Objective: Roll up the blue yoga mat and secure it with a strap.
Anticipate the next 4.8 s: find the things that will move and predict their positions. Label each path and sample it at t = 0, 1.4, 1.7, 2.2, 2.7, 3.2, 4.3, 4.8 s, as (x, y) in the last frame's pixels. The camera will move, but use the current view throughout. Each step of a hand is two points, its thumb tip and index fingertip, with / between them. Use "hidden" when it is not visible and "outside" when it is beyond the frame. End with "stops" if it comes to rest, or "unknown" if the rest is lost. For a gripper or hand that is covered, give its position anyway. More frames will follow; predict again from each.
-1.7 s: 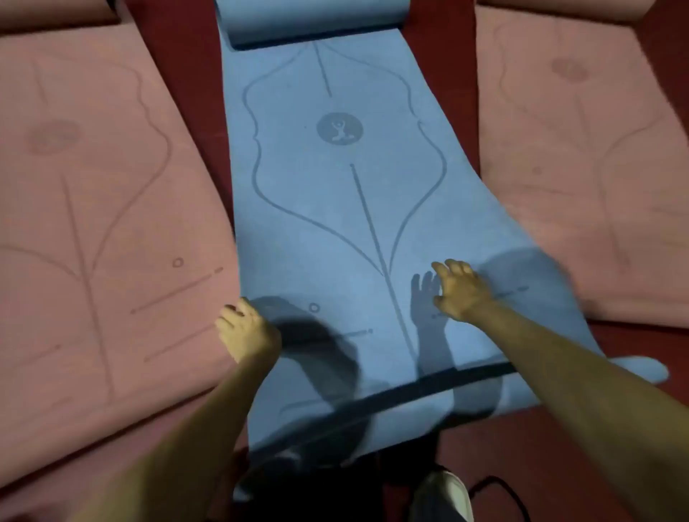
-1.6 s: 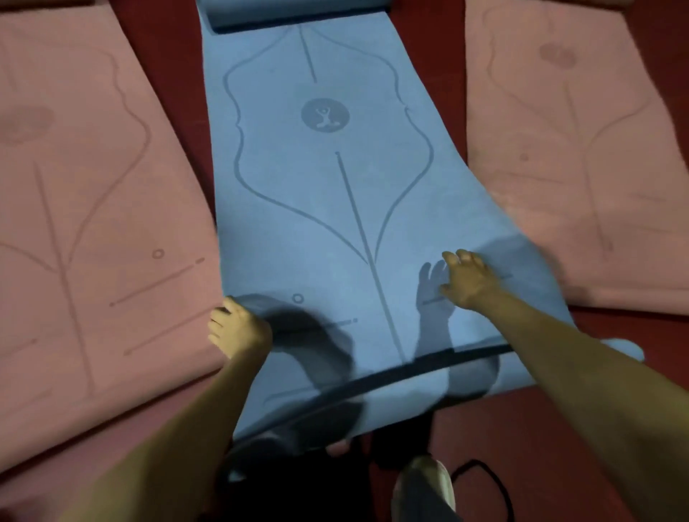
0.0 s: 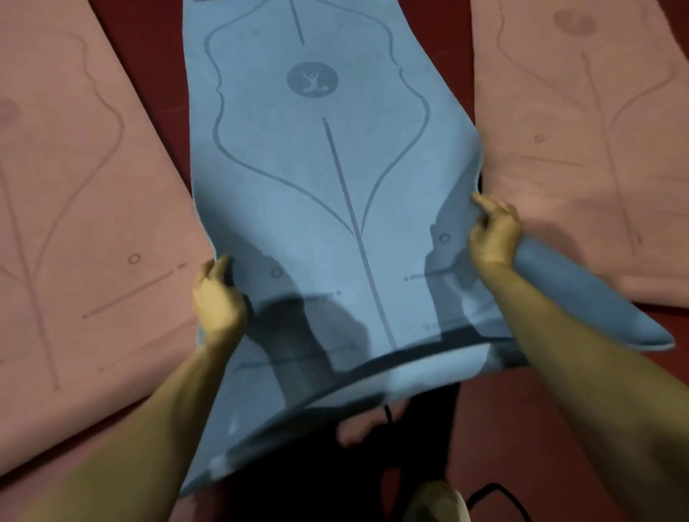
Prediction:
blue yoga mat: (353, 215) (338, 222) (340, 236) (340, 246) (340, 255) (340, 253) (340, 243) (339, 237)
left hand: (219, 291)/(222, 255) (316, 396)/(316, 351) (318, 385)/(322, 348) (332, 388)/(330, 371) (332, 401)/(322, 389) (326, 368)/(320, 367) (324, 366)/(313, 366) (322, 370)/(313, 360)
right hand: (488, 223)/(475, 197) (415, 382)/(398, 349) (411, 359)/(407, 341) (412, 373)/(410, 358) (408, 385)/(408, 378) (404, 367)/(405, 366) (402, 353)/(408, 346) (410, 358)/(410, 340)

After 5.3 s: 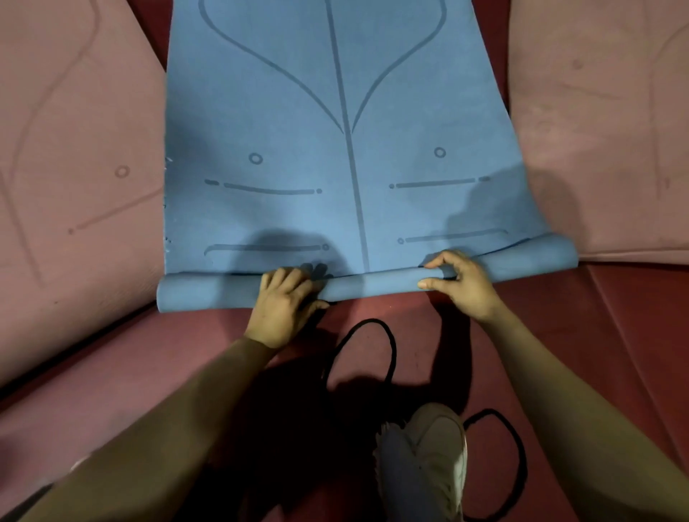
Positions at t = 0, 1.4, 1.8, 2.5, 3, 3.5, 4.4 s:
blue yoga mat: (351, 153) (346, 132) (346, 134) (347, 87) (363, 86) (338, 67) (344, 70)
left hand: (329, 297)/(317, 283) (319, 268)/(314, 250) (316, 272)/(317, 251) (297, 267)/(302, 251) (307, 281)/(298, 261) (307, 280)/(313, 229) (306, 238)/(307, 206)
right hand: (419, 286)/(424, 271) (436, 254)/(441, 247) (430, 259)/(441, 240) (426, 280)/(426, 254) (430, 244)/(431, 216) (435, 269)/(430, 221) (406, 225)/(409, 190)

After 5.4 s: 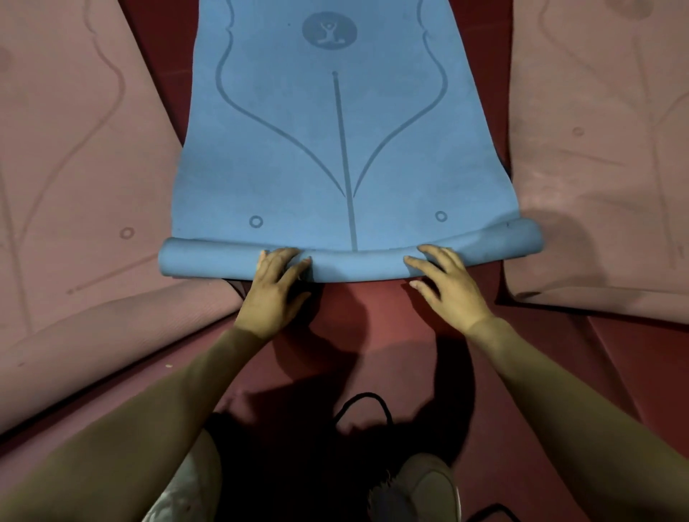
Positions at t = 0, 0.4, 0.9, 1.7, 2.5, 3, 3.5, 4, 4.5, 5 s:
blue yoga mat: (342, 151) (344, 146) (335, 151) (333, 184) (334, 168) (331, 143) (323, 148) (322, 144) (322, 113) (324, 119)
left hand: (307, 288)/(303, 257) (307, 268)/(302, 247) (275, 276)/(280, 255) (279, 324)/(275, 304) (285, 298)/(272, 287) (262, 283)/(260, 288) (270, 311)/(263, 271) (274, 282)/(265, 253) (270, 268)/(257, 242) (267, 252)/(259, 215)
right hand: (412, 283)/(410, 259) (411, 272)/(408, 244) (411, 290)/(413, 262) (393, 321)/(394, 293) (383, 293)/(390, 265) (380, 315)/(391, 283) (373, 291)/(384, 272) (374, 253)/(387, 251) (385, 269)/(386, 245) (376, 250)/(386, 225)

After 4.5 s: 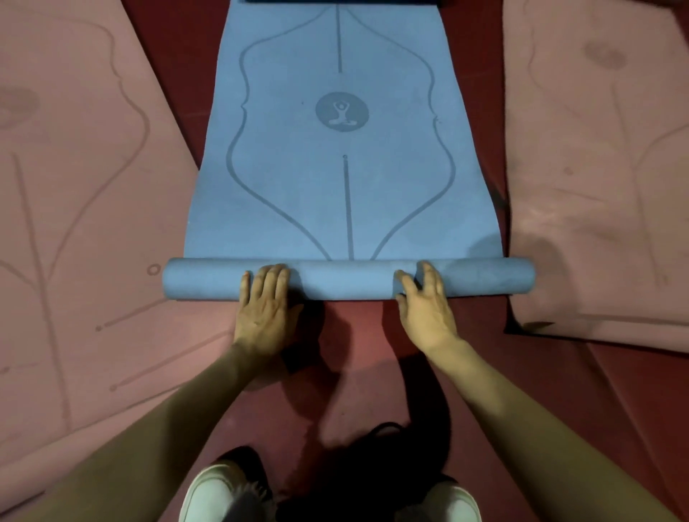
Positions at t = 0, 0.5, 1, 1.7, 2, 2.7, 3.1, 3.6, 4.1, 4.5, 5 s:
blue yoga mat: (346, 161) (346, 166) (344, 163) (345, 159) (339, 172) (337, 199) (336, 196) (337, 187) (335, 182) (334, 176) (335, 167)
left hand: (296, 303)/(282, 278) (292, 287)/(284, 252) (290, 260)/(289, 238) (290, 261)/(289, 238) (273, 288)/(279, 266) (277, 325)/(265, 293) (285, 318)/(277, 296) (297, 308)/(283, 282) (270, 281)/(260, 268) (264, 297)/(254, 268) (269, 273)/(262, 242)
right hand: (403, 302)/(403, 279) (393, 284)/(401, 260) (396, 257)/(398, 239) (397, 271)/(393, 236) (388, 300)/(386, 262) (393, 312)/(394, 292) (389, 316)/(400, 292) (392, 289)/(400, 274) (405, 293)/(419, 269) (404, 287)/(424, 264) (407, 279)/(414, 242)

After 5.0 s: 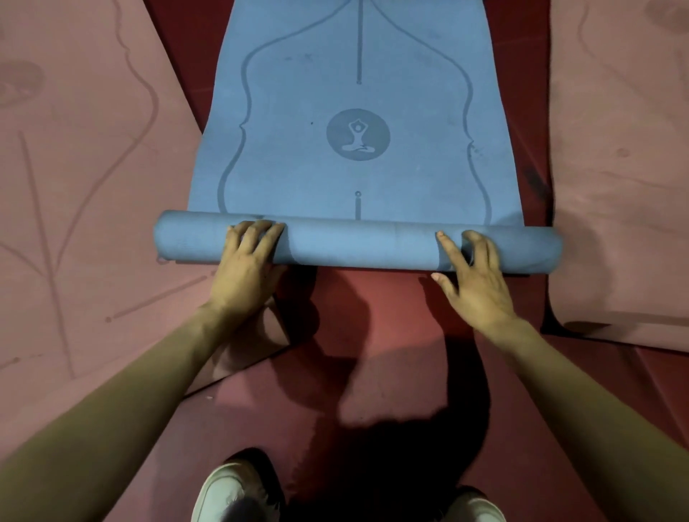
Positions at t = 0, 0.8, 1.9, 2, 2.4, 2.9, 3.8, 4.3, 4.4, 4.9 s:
blue yoga mat: (358, 147) (358, 137) (361, 175) (361, 174) (363, 165) (363, 149) (362, 125) (362, 124) (361, 127) (357, 184)
left hand: (284, 265)/(277, 231) (288, 254)/(285, 209) (286, 295)/(281, 274) (286, 289)/(284, 272) (303, 292)/(293, 260) (294, 257)/(285, 237) (305, 270)/(305, 215) (302, 268)/(303, 220) (297, 263)/(301, 224) (292, 335)/(288, 296)
right hand: (435, 274)/(444, 234) (419, 257)/(428, 211) (443, 304)/(451, 272) (444, 298)/(446, 269) (437, 284)/(445, 261) (429, 266)/(436, 234) (417, 260)/(414, 206) (416, 249)/(410, 204) (417, 255)/(413, 209) (422, 342)/(419, 288)

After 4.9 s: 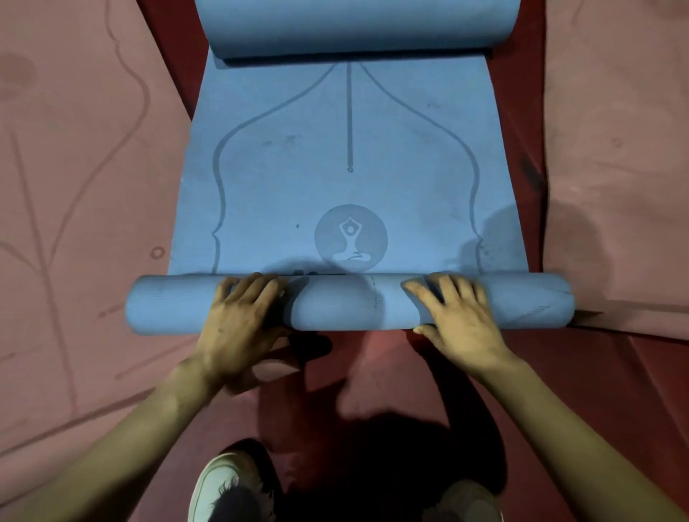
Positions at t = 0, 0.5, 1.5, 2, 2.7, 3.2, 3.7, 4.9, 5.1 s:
blue yoga mat: (350, 175) (352, 166) (352, 137) (352, 123) (351, 122) (351, 182) (352, 166) (352, 146) (351, 140)
left hand: (287, 327)/(282, 289) (291, 286)/(283, 273) (313, 275)/(293, 241) (301, 271)/(297, 212) (306, 251)/(306, 198) (284, 328)/(297, 275) (299, 291)/(303, 262) (318, 270)/(306, 229) (320, 260)/(308, 209)
right hand: (417, 334)/(413, 280) (422, 299)/(417, 266) (411, 265)/(415, 234) (402, 261)/(409, 204) (398, 257)/(390, 199) (405, 325)/(405, 269) (409, 296)/(412, 259) (387, 276)/(398, 217) (388, 256)/(392, 196)

